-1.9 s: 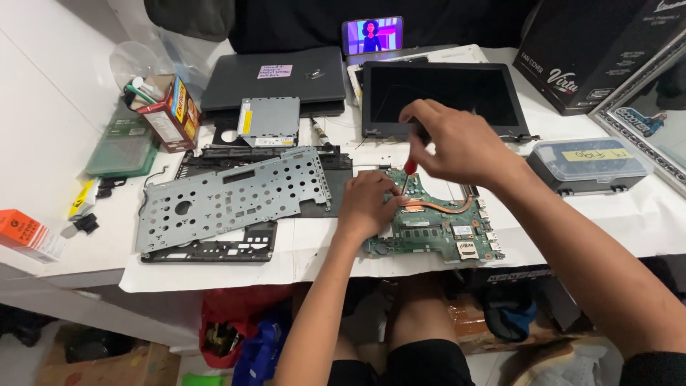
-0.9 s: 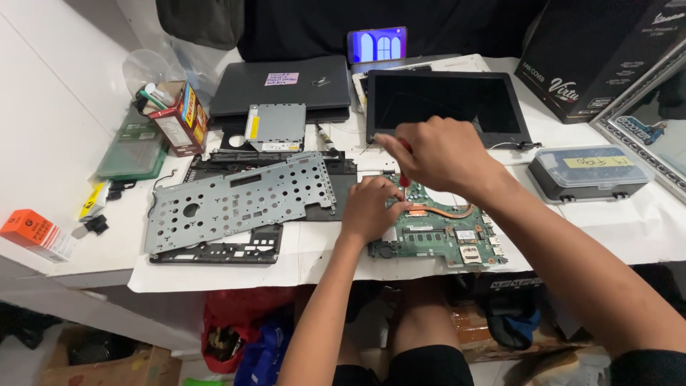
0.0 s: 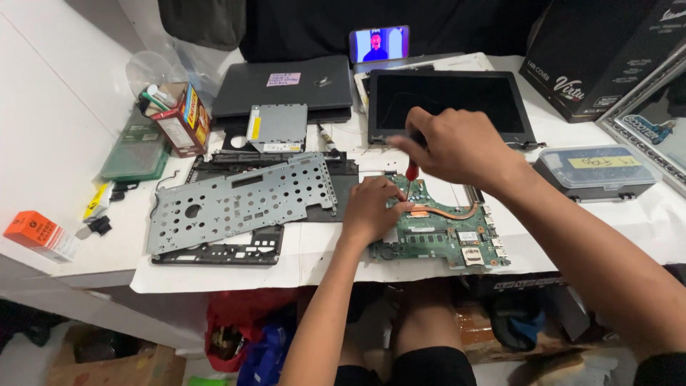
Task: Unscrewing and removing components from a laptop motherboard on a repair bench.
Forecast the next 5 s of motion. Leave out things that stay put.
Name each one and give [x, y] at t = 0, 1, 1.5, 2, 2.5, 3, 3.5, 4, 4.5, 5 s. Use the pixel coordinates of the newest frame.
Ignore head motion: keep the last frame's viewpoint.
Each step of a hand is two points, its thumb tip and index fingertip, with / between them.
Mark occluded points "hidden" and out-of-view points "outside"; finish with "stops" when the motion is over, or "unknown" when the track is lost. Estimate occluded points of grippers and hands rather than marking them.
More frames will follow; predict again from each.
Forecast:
red and black screwdriver: [414, 164] [424, 160] [424, 166] [429, 162] [425, 166] [429, 167] [428, 161] [421, 169] stops
right hand: [406, 142]/[417, 135] [419, 147]/[426, 127] [420, 149]/[426, 137] [437, 150]/[433, 122] [431, 151]/[428, 127] [426, 154]/[430, 140] [425, 155]/[430, 134] [417, 159]/[415, 145] [416, 159]/[423, 142] [424, 169]/[411, 155]

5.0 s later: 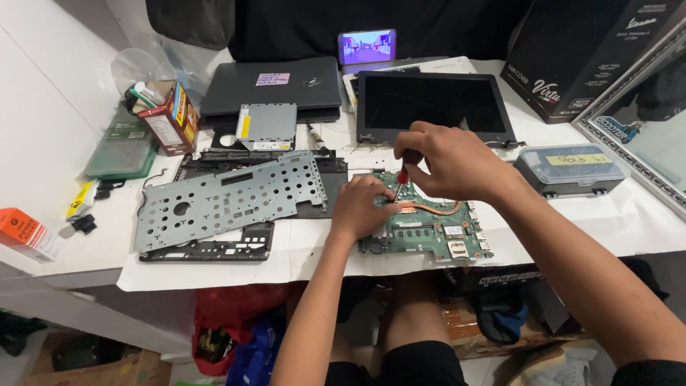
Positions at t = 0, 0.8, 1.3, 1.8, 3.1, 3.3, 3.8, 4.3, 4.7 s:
red and black screwdriver: [405, 169] [414, 158] [413, 161] [413, 161] [417, 168] [416, 167] [411, 165] [406, 166] [398, 167]
left hand: [397, 207]/[392, 203] [385, 208]/[390, 195] [383, 207]/[391, 197] [384, 207]/[391, 198] stops
right hand: [411, 165]/[398, 152] [419, 150]/[415, 132] [416, 155]/[414, 137] [414, 156]/[413, 138] [416, 153]/[435, 146] [415, 151]/[433, 145] [420, 163]/[409, 147] [402, 157]/[397, 140] [393, 150]/[394, 141]

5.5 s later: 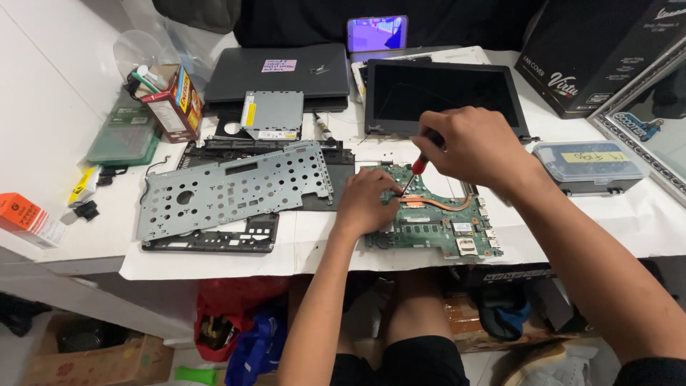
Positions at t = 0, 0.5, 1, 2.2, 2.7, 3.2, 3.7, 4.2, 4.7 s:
red and black screwdriver: [423, 160] [419, 158] [424, 160] [425, 162] [424, 157] [418, 158] [409, 161] [417, 156] [418, 155]
right hand: [421, 145]/[422, 137] [418, 137]/[417, 123] [421, 136]/[435, 138] [425, 150]/[429, 139] [426, 147]/[426, 133] [414, 148]/[414, 132] [404, 144]/[411, 130] [412, 129]/[421, 122] [412, 129]/[422, 122]

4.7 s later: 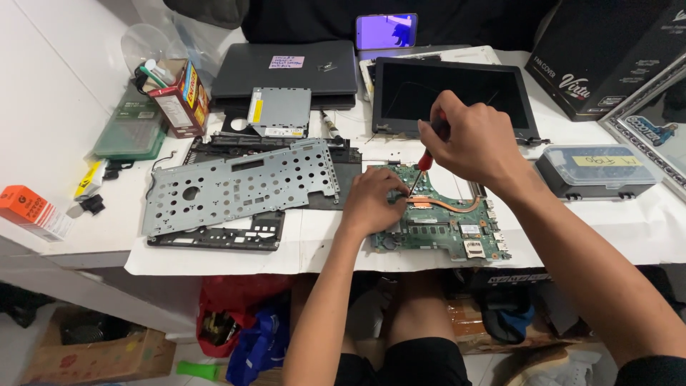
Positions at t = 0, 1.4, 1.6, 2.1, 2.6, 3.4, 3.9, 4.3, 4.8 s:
red and black screwdriver: [429, 154] [443, 142] [451, 131] [464, 136] stops
left hand: [405, 200]/[406, 192] [411, 191]/[405, 196] [408, 185]/[397, 197] [396, 161]/[394, 160] [388, 153]/[392, 150] stops
right hand: [423, 127]/[434, 121] [448, 102]/[460, 107] [473, 96]/[480, 103] [500, 113]/[498, 120] [498, 112]/[496, 120] stops

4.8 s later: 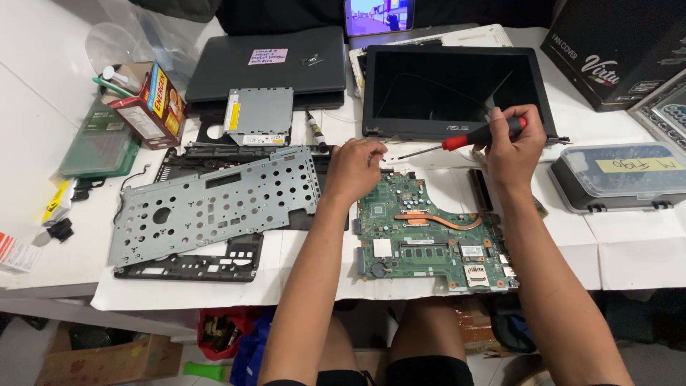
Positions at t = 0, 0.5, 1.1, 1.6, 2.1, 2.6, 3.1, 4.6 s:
red and black screwdriver: [462, 142] [462, 142] [463, 141] [474, 146] [479, 186] [471, 187] [465, 189] [460, 190]
left hand: [377, 158]/[387, 155] [378, 157]/[388, 155] [381, 159]/[388, 154] [395, 167]/[394, 155] [417, 205]/[417, 192] [415, 207]/[416, 196] [417, 207]/[416, 197] [450, 221]/[436, 230]
right hand: [497, 108]/[496, 117] [499, 109]/[499, 117] [500, 110]/[499, 118] [517, 115]/[522, 124] [495, 150]/[506, 155] [483, 149]/[495, 155] [470, 159]/[486, 162] [457, 176]/[464, 156]

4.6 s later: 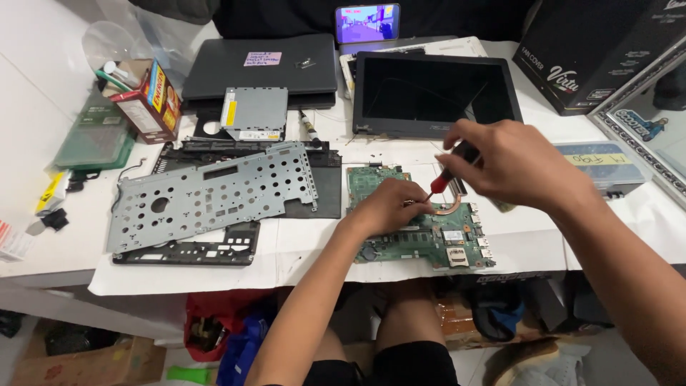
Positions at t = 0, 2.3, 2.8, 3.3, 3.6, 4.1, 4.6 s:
red and black screwdriver: [445, 177] [452, 182] [459, 186] [452, 183] [440, 174] [435, 169] [433, 174]
left hand: [436, 209]/[424, 218] [436, 215]/[430, 214] [440, 218]/[420, 218] [439, 215]/[411, 218] [433, 206]/[437, 204] [434, 209]/[420, 210] [435, 212]/[414, 211]

